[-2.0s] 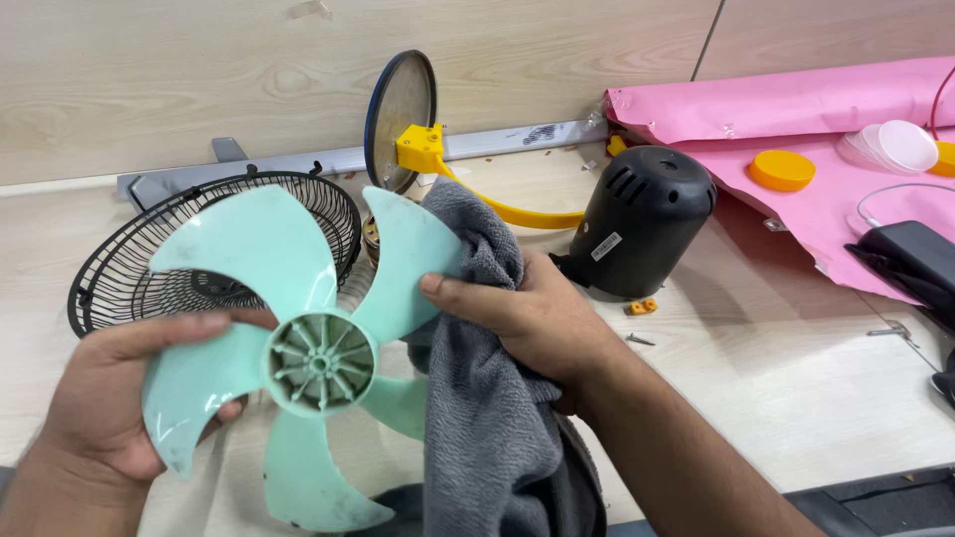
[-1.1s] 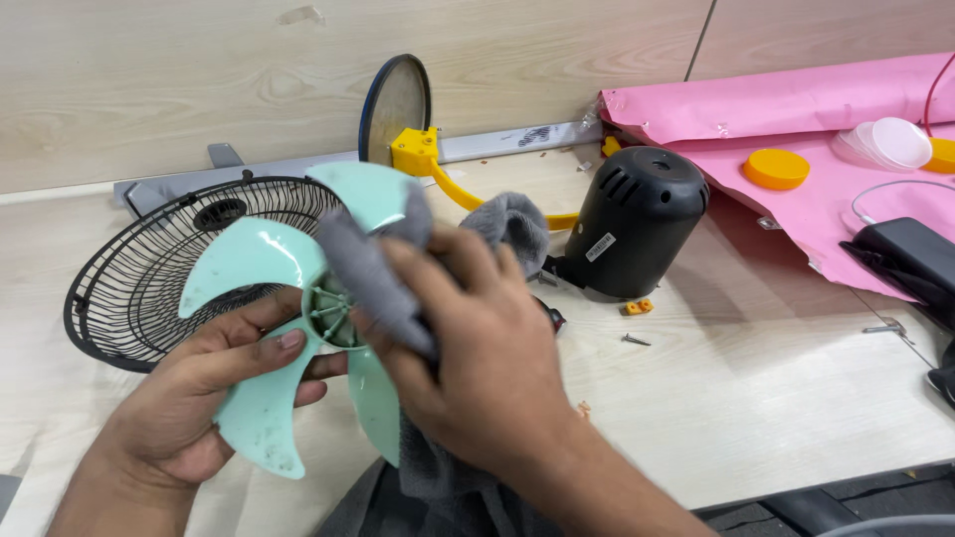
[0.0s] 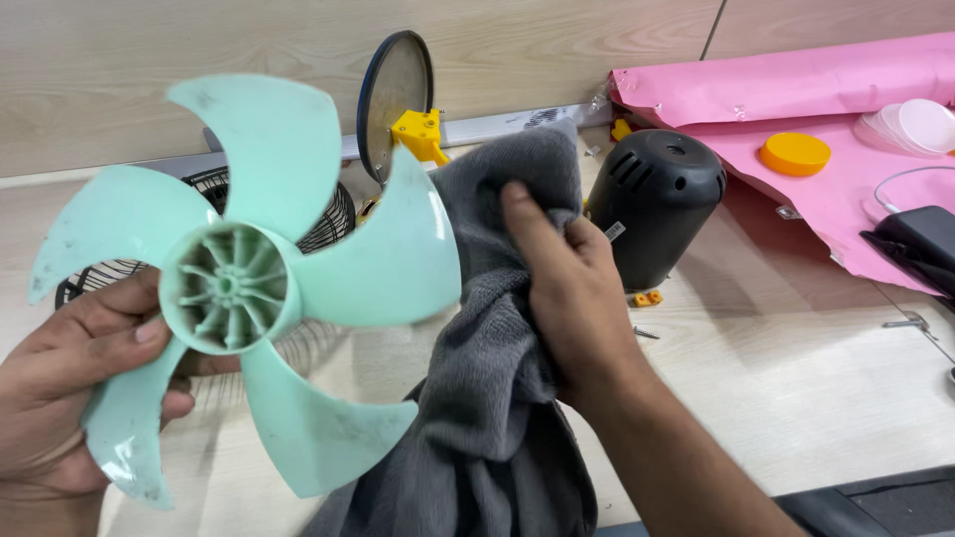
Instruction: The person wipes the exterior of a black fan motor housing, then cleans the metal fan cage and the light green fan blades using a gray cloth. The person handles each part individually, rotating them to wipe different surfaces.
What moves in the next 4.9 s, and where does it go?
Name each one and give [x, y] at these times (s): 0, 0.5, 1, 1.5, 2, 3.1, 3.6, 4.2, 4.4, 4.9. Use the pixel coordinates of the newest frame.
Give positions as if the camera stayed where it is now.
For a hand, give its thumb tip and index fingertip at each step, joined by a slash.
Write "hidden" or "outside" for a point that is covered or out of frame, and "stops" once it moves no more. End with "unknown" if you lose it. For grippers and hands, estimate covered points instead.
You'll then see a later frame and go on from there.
light green fan blade: [228, 286] [358, 168] [256, 198] [272, 263] [261, 280] [318, 325] [298, 330] [284, 297] [297, 289] [355, 305]
gray cloth: [485, 351] [484, 358] [433, 367] [395, 308] [412, 329] [417, 310] [401, 256] [464, 377] [453, 378] [461, 422]
left hand: [156, 327]/[214, 279] [220, 263]/[286, 236] [286, 214]/[291, 185] [283, 288]/[318, 258] [271, 316]/[324, 264] [299, 356]/[358, 347] [279, 364]/[337, 347] [289, 315]/[323, 311] [319, 334]/[259, 317] [368, 323]/[315, 293]
right hand: [506, 194]/[476, 208] [501, 225]/[462, 242] [428, 279]/[414, 285] [385, 332]/[360, 253] [408, 307]/[399, 255] [371, 309]/[362, 261] [369, 315]/[353, 280] [440, 218]/[432, 197] [434, 220]/[430, 198] [506, 148]/[401, 213]

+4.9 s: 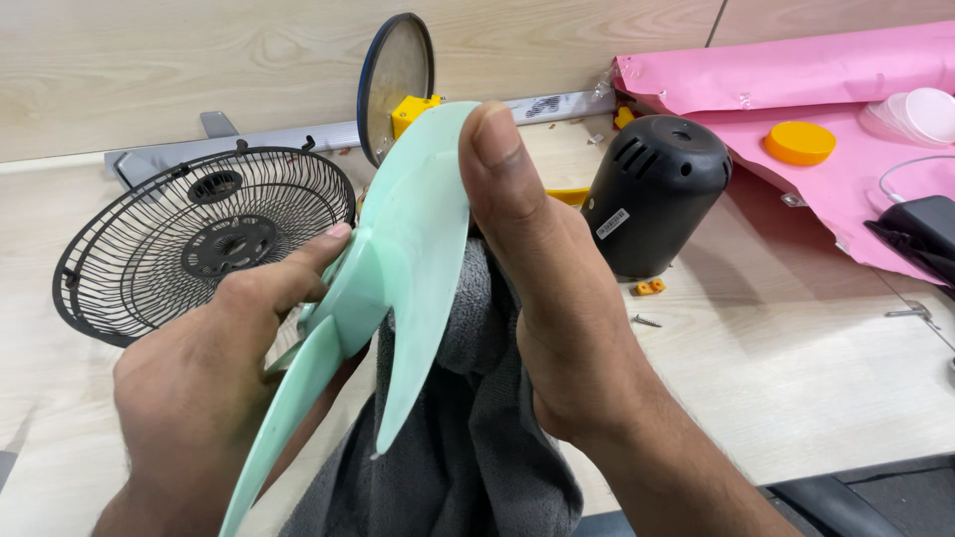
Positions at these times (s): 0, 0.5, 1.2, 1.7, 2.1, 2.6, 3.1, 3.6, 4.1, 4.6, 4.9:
light green fan blade: [355, 291] [268, 265] [246, 198] [276, 173] [219, 194] [222, 193] [263, 198] [302, 235] [303, 208] [266, 196] [163, 171]
gray cloth: [463, 410] [457, 348] [332, 319] [419, 391] [432, 373] [362, 280] [394, 351] [404, 329] [388, 268] [378, 299] [375, 351]
left hand: [367, 311]/[313, 279] [303, 305]/[275, 266] [315, 197]/[282, 155] [208, 246]/[122, 160] [129, 278]/[152, 196] [124, 258]/[143, 194] [104, 241]/[183, 202] [122, 292]/[204, 224] [177, 315]/[234, 262] [87, 265]/[156, 191] [65, 274]/[132, 223]
right hand: [515, 124]/[403, 198] [546, 197]/[534, 154] outside/[247, 206] [405, 231]/[394, 198] [402, 219]/[418, 210] [298, 304]/[325, 179] [372, 254]/[395, 153] [367, 289]/[393, 165] [284, 387]/[249, 283] [313, 337]/[351, 185] [336, 305]/[366, 215]

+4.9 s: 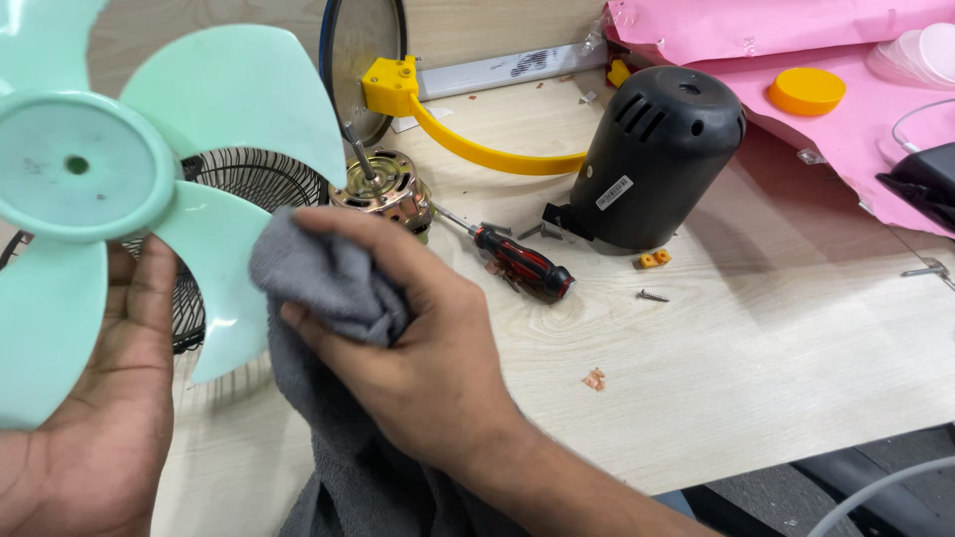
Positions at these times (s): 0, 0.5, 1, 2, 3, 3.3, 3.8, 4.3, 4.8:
light green fan blade: [78, 164] [154, 162] [231, 109] [88, 69] [198, 89] [303, 46] [322, 22] [232, 83] [300, 147]
gray cloth: [336, 373] [356, 375] [387, 370] [388, 376] [310, 311] [367, 356] [402, 349] [391, 358] [306, 310]
left hand: outside/[47, 230] outside/[81, 212] [160, 240]/[247, 192] [76, 225]/[145, 173] [139, 222]/[163, 159] [273, 258]/[302, 178] [201, 227]/[290, 226] [141, 225]/[172, 164] [225, 324]/[217, 265]
right hand: [283, 323]/[314, 210] [323, 249]/[323, 217] [365, 210]/[364, 221] [360, 241]/[370, 203] [263, 373]/[281, 202] [371, 294]/[355, 163] [447, 204]/[435, 166] [432, 202]/[428, 182] [316, 309]/[280, 204]

